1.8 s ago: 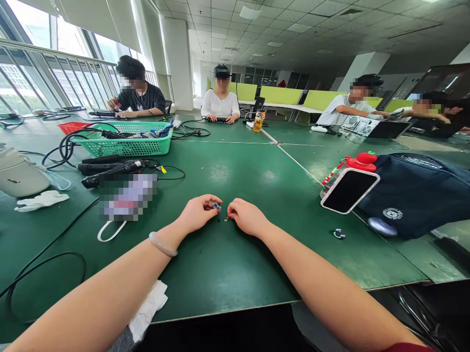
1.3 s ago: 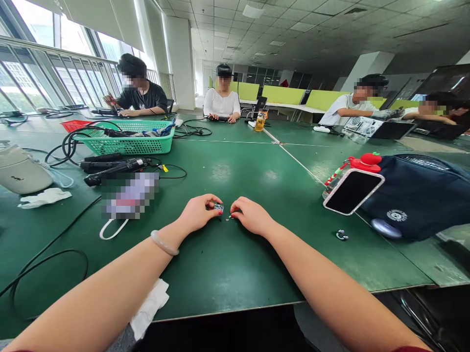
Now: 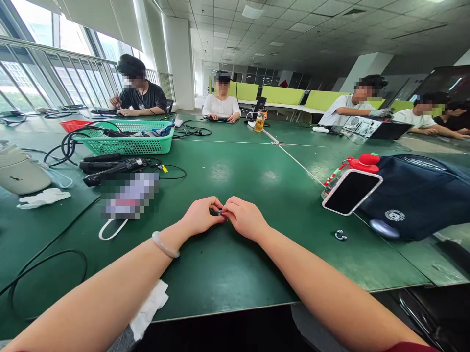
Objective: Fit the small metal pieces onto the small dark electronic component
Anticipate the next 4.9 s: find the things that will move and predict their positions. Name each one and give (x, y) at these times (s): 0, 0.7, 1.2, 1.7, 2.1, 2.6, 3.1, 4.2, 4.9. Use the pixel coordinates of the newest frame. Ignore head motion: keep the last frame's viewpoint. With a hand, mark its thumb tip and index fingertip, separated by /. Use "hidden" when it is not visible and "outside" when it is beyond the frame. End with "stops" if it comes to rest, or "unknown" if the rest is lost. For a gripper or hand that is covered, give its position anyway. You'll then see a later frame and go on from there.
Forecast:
left hand: (226, 219)/(222, 212) (223, 217)/(220, 210) (226, 218)/(221, 210) (217, 211)/(214, 205) (226, 211)/(220, 205) (226, 208)/(223, 203) (227, 212)/(223, 206) (229, 217)/(224, 210) (229, 219)/(225, 211)
right hand: (226, 211)/(224, 214) (229, 212)/(228, 216) (228, 209)/(225, 212) (222, 219)/(220, 220) (228, 207)/(227, 207) (232, 205)/(228, 206) (231, 216)/(230, 218) (234, 205)/(233, 210) (230, 209)/(228, 213)

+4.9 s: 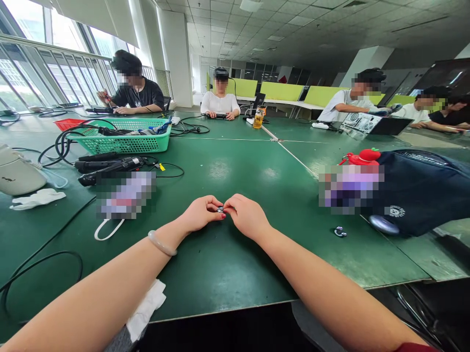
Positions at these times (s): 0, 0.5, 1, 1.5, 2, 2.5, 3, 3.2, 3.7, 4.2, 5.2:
small dark electronic component: (220, 208) (222, 208) (219, 208) (194, 198) (175, 191) (215, 199) (215, 200) (215, 200) (215, 201) (221, 203) (224, 205)
left hand: (227, 217)/(223, 210) (226, 216)/(222, 208) (223, 211)/(227, 206) (176, 194)/(180, 192) (179, 193)/(178, 190) (218, 199)/(218, 196) (219, 196)/(222, 196) (218, 198)/(222, 197) (214, 205)/(222, 195) (220, 209)/(227, 197) (225, 209)/(230, 198)
right hand: (227, 207)/(226, 211) (229, 206)/(225, 206) (219, 213)/(224, 213) (235, 201)/(234, 201) (235, 205)/(234, 202) (228, 215)/(227, 207) (224, 214)/(224, 213) (225, 211)/(225, 212) (225, 213)/(224, 214) (227, 208)/(225, 208) (228, 203)/(228, 208)

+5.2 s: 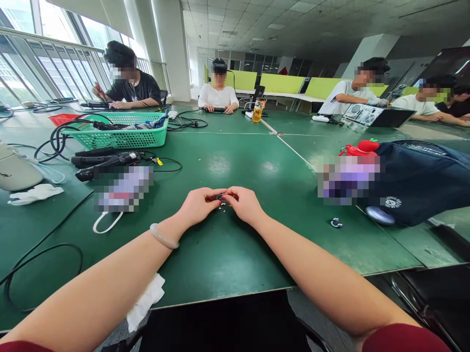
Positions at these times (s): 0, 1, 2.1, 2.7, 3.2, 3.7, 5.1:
left hand: (221, 202)/(226, 191) (215, 199)/(220, 190) (222, 206)/(222, 198) (218, 203)/(215, 196) (222, 208)/(218, 201) (220, 202)/(215, 197) (222, 194)/(219, 192)
right hand: (224, 195)/(225, 200) (231, 204)/(231, 204) (223, 200)/(220, 202) (226, 203)/(225, 205) (222, 199)/(220, 201) (227, 197)/(222, 200) (226, 193)/(223, 194)

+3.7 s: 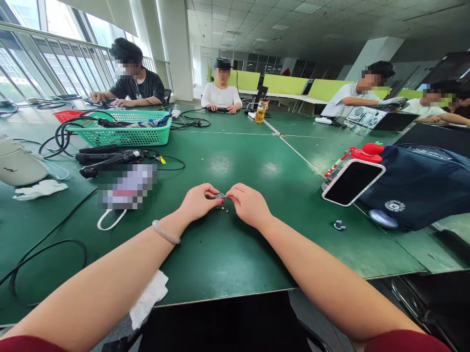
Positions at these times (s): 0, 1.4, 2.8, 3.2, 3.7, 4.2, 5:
small dark electronic component: (220, 197) (223, 191) (222, 199) (222, 198) (221, 196) (189, 184) (204, 185)
left hand: (224, 201)/(218, 196) (226, 194)/(222, 192) (227, 207)/(223, 198) (226, 204)/(222, 197) (227, 199)/(227, 194) (190, 186)/(195, 183) (180, 183)/(183, 181)
right hand: (231, 197)/(225, 200) (230, 193)/(226, 194) (228, 198)/(226, 201) (229, 197)/(226, 198) (223, 202)/(226, 200) (222, 204)/(223, 205) (222, 207)/(221, 208)

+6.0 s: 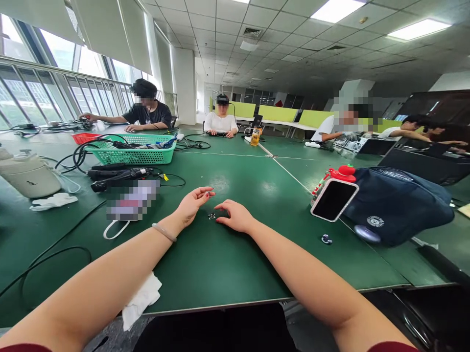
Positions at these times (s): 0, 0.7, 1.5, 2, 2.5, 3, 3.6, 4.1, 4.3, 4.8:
small dark electronic component: (210, 193) (215, 204) (218, 205) (219, 206) (212, 203) (212, 204) (214, 207) (216, 208) (213, 204) (208, 201)
left hand: (211, 194)/(213, 189) (216, 209)/(219, 201) (219, 210)/(223, 203) (220, 211)/(224, 202) (213, 207)/(216, 200) (212, 209)/(213, 203) (216, 210)/(216, 205) (219, 215)/(216, 209) (216, 208)/(214, 203) (211, 204)/(210, 199)
right hand: (217, 219)/(215, 209) (223, 214)/(219, 214) (222, 209)/(221, 208) (223, 207)/(223, 209) (222, 214)/(220, 213) (220, 215)/(220, 216) (221, 208)/(221, 212) (218, 207)/(219, 210) (220, 208)/(216, 206) (210, 216)/(209, 217)

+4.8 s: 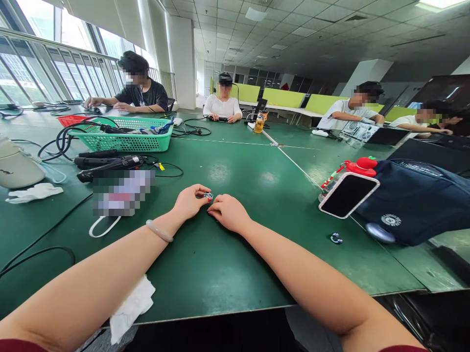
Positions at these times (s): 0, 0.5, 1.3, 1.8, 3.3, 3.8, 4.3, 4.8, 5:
small dark electronic component: (208, 196) (215, 197) (215, 196) (203, 183) (212, 196) (216, 197) stops
left hand: (211, 199)/(210, 192) (219, 203)/(215, 197) (219, 200)/(217, 195) (208, 187)/(203, 182) (218, 199)/(213, 195) (222, 199)/(217, 195) stops
right hand: (210, 212)/(208, 213) (221, 197)/(219, 198) (222, 197)/(219, 198) (232, 200)/(226, 194) (214, 211)/(211, 208) (214, 213)/(211, 209) (217, 211)/(220, 212) (219, 211)/(222, 212) (220, 209)/(223, 211)

